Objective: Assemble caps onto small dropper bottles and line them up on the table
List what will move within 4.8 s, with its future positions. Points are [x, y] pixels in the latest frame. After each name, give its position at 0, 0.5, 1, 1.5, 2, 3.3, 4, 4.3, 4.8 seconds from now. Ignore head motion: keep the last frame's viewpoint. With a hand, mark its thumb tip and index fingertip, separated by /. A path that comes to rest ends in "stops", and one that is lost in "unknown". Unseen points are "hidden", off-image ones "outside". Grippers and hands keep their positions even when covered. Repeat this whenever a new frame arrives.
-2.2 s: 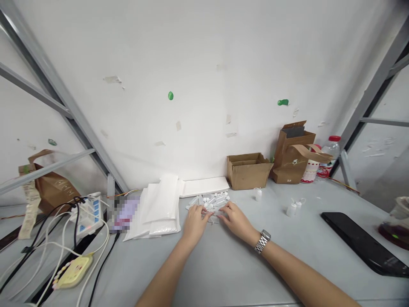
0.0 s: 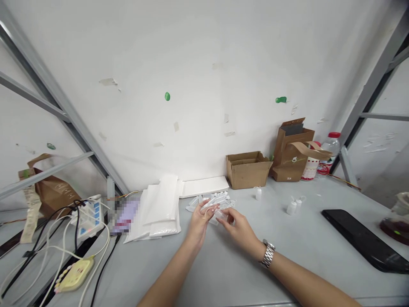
left hand: [213, 208]/[209, 200] [214, 207]/[219, 206] [216, 209]/[219, 205] [214, 209]/[220, 207] [215, 208]/[221, 207] [213, 208]/[218, 206] [213, 208]/[216, 204] [211, 206]/[217, 206] [214, 210]/[214, 205]
right hand: [218, 219]/[219, 216] [219, 215]/[216, 222] [220, 219]/[219, 217] [219, 215]/[218, 226] [219, 216]/[219, 226] [219, 215]/[218, 225] [218, 218]/[214, 220] [219, 215]/[217, 224] [223, 215]/[218, 225]

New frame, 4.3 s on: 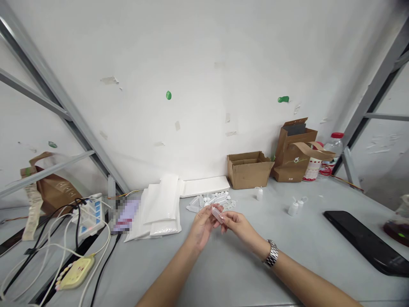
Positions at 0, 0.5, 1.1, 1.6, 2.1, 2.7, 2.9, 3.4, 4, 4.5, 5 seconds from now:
small clear dropper bottle: [218, 215] [219, 216] [219, 216] [216, 213] [219, 216] [218, 212] [203, 204] [204, 210] [214, 215] [217, 214] [217, 217]
small white bottle cap: hidden hidden hidden hidden hidden hidden hidden [229, 199] [232, 195] [220, 208] [224, 214]
left hand: [212, 206]/[218, 206] [215, 210]/[215, 205] [213, 207]/[218, 203] [210, 204]/[218, 202] [216, 209]/[220, 206] [216, 208]/[219, 202] [206, 202]/[205, 198] [210, 205]/[201, 206] [222, 215]/[211, 212] [223, 218]/[214, 216] [220, 220]/[212, 213]
right hand: [220, 215]/[218, 224] [224, 215]/[219, 225] [219, 219]/[217, 219] [221, 215]/[217, 222] [221, 215]/[219, 223] [222, 213]/[218, 223] [230, 201]/[226, 203] [230, 199]/[227, 199] [233, 194]/[228, 193] [220, 209]/[219, 208] [224, 213]/[223, 214]

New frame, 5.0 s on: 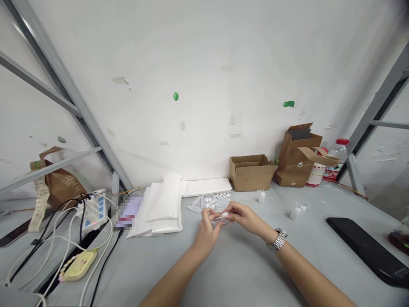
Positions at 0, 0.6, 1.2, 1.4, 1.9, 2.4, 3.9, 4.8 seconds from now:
small white bottle cap: [226, 215] [224, 215] [223, 215] [222, 213] [219, 208] [216, 203] [210, 212] [213, 210]
left hand: [221, 221]/[214, 213] [218, 220]/[218, 207] [217, 219]/[216, 203] [219, 223]/[219, 205] [214, 218]/[222, 209] [219, 210]/[220, 203] [202, 201]/[202, 200] [204, 203]/[207, 200]
right hand: [226, 214]/[225, 215] [226, 215]/[226, 219] [226, 217]/[223, 218] [227, 216]/[225, 221] [222, 210]/[226, 223] [222, 213]/[217, 218] [216, 221]/[223, 226] [217, 218]/[224, 225]

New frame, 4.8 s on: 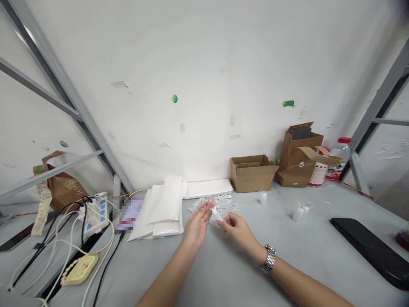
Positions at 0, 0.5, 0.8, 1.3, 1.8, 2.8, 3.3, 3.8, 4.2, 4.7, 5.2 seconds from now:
small clear dropper bottle: [217, 217] [218, 216] [220, 215] [216, 222] [216, 222] [217, 222] [217, 223] [217, 221] [217, 219] [215, 220] [237, 213]
small white bottle cap: [214, 211] [216, 210] [218, 209] [211, 217] [211, 217] [212, 219] [212, 219] [212, 217] [212, 215] [212, 216] [233, 208]
left hand: [205, 205]/[208, 202] [206, 204]/[208, 201] [208, 206]/[208, 200] [206, 210]/[203, 199] [206, 210]/[206, 200] [208, 210]/[209, 201] [210, 211]/[211, 201] [209, 207]/[211, 202] [209, 205]/[213, 202] [211, 208]/[212, 201] [206, 205]/[209, 200]
right hand: [218, 220]/[225, 227] [219, 219]/[227, 225] [220, 217]/[227, 224] [218, 226]/[226, 230] [218, 227]/[226, 230] [221, 227]/[228, 229] [221, 228]/[228, 229] [219, 225]/[226, 227] [219, 224]/[225, 227] [219, 223]/[224, 228] [239, 217]/[238, 212]

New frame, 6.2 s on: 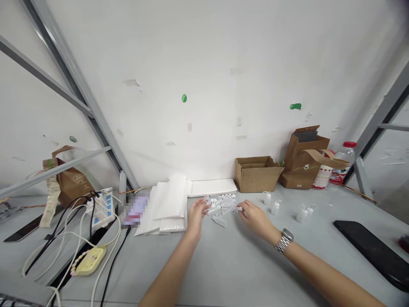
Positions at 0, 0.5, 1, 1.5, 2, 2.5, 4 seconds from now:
small clear dropper bottle: hidden hidden [240, 206] [241, 205] [234, 209] [227, 213] [228, 214]
left hand: [207, 201]/[205, 200] [215, 208]/[213, 206] [221, 214]/[218, 212] [214, 211]/[215, 211] [214, 201]/[214, 202] [221, 205]/[222, 206] [224, 208]/[229, 208]
right hand: [242, 209]/[238, 208] [232, 208]/[231, 205] [240, 206]/[240, 204] [240, 205]/[239, 204] [236, 209]/[233, 212] [228, 217]/[227, 221] [228, 217]/[226, 220]

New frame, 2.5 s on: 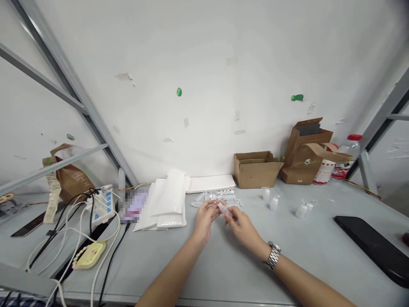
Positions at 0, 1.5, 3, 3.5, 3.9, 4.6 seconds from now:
left hand: [218, 201]/[219, 202] [221, 204]/[226, 204] [222, 205]/[225, 201] [220, 203]/[225, 203] [222, 206]/[224, 204] [222, 209]/[224, 204]

